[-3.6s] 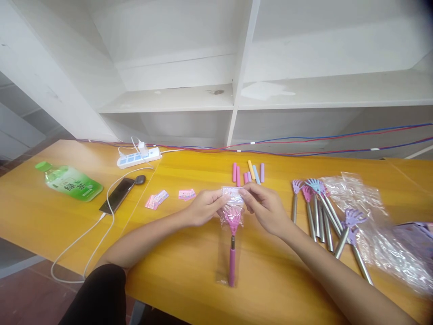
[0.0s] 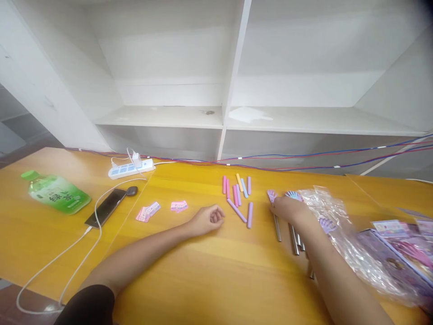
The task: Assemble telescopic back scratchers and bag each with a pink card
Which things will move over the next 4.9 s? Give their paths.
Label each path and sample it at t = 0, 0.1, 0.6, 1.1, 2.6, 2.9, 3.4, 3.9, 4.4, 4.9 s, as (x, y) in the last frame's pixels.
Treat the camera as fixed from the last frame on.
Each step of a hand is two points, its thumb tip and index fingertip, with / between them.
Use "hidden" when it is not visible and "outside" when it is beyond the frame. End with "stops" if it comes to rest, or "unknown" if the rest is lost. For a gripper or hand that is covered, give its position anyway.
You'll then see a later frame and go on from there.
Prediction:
telescopic back scratcher with purple claw: (275, 217) (276, 217) (263, 211) (244, 214) (249, 188) (250, 188) (252, 182) (246, 186) (242, 188) (241, 190)
purple handle grip: (250, 215) (250, 215) (252, 217) (227, 216) (214, 193) (216, 192) (214, 188) (201, 184) stops
left hand: (223, 224)/(222, 218) (224, 223)/(222, 218) (224, 223)/(223, 218) (231, 229)/(230, 229) (212, 198)/(211, 196) (213, 199)/(213, 196) (210, 194)/(210, 192) (202, 188)/(198, 186) (192, 189)/(195, 187) (191, 190)/(196, 188)
right hand: (269, 208)/(275, 208) (269, 208)/(275, 210) (249, 205)/(258, 213) (228, 199)/(238, 209) (253, 184)/(248, 185) (255, 184)/(250, 185) (259, 182)/(256, 176) (271, 188)/(260, 178) (270, 192)/(257, 186) (269, 192)/(258, 189)

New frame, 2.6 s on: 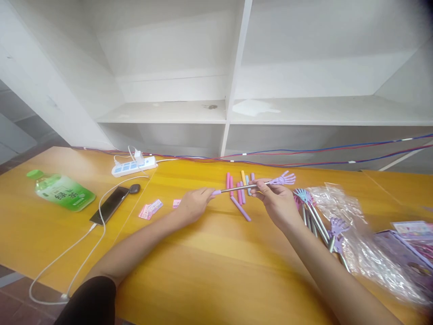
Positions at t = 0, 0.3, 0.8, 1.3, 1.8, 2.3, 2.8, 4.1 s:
telescopic back scratcher with purple claw: (254, 186) (255, 186) (256, 181) (250, 184) (246, 187) (245, 189) (245, 191) (242, 196)
purple handle grip: (212, 194) (215, 195) (212, 190) (200, 185) (200, 185) (201, 186) (203, 189) (210, 196)
left hand: (214, 196)/(213, 194) (215, 198)/(216, 195) (212, 193)/(213, 191) (203, 187)/(199, 185) (193, 188)/(196, 186) (192, 189)/(197, 187) (198, 191)/(200, 190) (207, 197)/(205, 197)
right hand: (258, 183)/(252, 183) (260, 182)/(255, 183) (264, 180)/(262, 173) (278, 186)/(265, 176) (276, 191)/(262, 184) (275, 191)/(263, 188) (277, 193)/(262, 189) (271, 196)/(256, 195)

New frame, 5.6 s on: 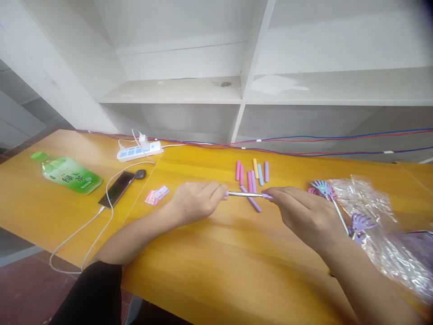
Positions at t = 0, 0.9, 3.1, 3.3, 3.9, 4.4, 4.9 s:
telescopic back scratcher with purple claw: (250, 195) (238, 203) (298, 143) (299, 144) (292, 157) (237, 201) (234, 199)
purple handle grip: (224, 193) hidden hidden hidden (122, 148) (183, 188) (181, 186)
left hand: (223, 193)/(217, 195) (222, 201)/(217, 204) (157, 138)/(158, 134) (156, 139)/(155, 135) (167, 151)/(178, 151) (226, 197)/(226, 196) (230, 200)/(222, 200)
right hand: (281, 195)/(265, 195) (252, 207)/(245, 201) unknown

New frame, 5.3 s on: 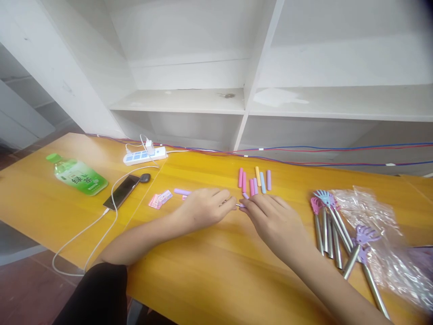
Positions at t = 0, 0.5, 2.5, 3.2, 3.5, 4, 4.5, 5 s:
telescopic back scratcher with purple claw: (237, 205) (238, 205) (330, 156) (325, 159) (275, 180) (256, 232) (249, 209) (256, 197)
purple handle grip: (185, 192) (186, 193) (101, 139) (107, 142) (161, 173) (192, 198) (181, 195) (184, 183)
left hand: (232, 205)/(226, 204) (230, 205)/(223, 206) (159, 147)/(161, 143) (164, 147)/(174, 148) (211, 174)/(216, 173) (245, 223)/(246, 220) (234, 205)/(235, 206) (234, 194)/(232, 197)

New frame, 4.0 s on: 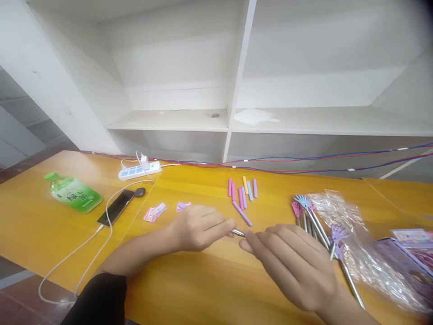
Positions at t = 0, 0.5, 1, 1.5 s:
telescopic back scratcher with purple claw: (237, 232) (233, 214) (237, 203) (236, 207)
purple handle grip: (184, 207) (175, 204) (177, 194) (175, 198)
left hand: (229, 226)/(229, 223) (220, 211)/(221, 212) (220, 202)/(219, 204) (224, 206)/(224, 206)
right hand: (255, 237)/(253, 235) (255, 218)/(244, 208) (266, 210)/(255, 205) (257, 207)/(250, 206)

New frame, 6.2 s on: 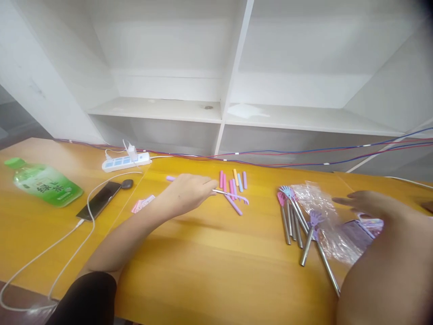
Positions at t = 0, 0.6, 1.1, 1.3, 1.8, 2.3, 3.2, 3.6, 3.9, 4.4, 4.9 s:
telescopic back scratcher with purple claw: (222, 192) (221, 193) (227, 181) (228, 178) (234, 196) (219, 174) (241, 179) (233, 186) (238, 181) stops
purple handle grip: (173, 179) (173, 179) (183, 196) (188, 204) (200, 225) (203, 213) hidden hidden hidden hidden hidden
clear plastic bag: hidden hidden (350, 199) (324, 172) (253, 167) (214, 153) (182, 116) (161, 138) (172, 142) (176, 149) (187, 156)
left hand: (213, 192)/(204, 193) (212, 192)/(204, 194) (202, 188)/(221, 190) (225, 195)/(226, 195) (242, 212)/(241, 212) (226, 179)/(223, 186) (211, 165)/(214, 167) (197, 151)/(201, 155) (198, 153)/(207, 159) (197, 157)/(205, 159) (215, 166)/(219, 174)

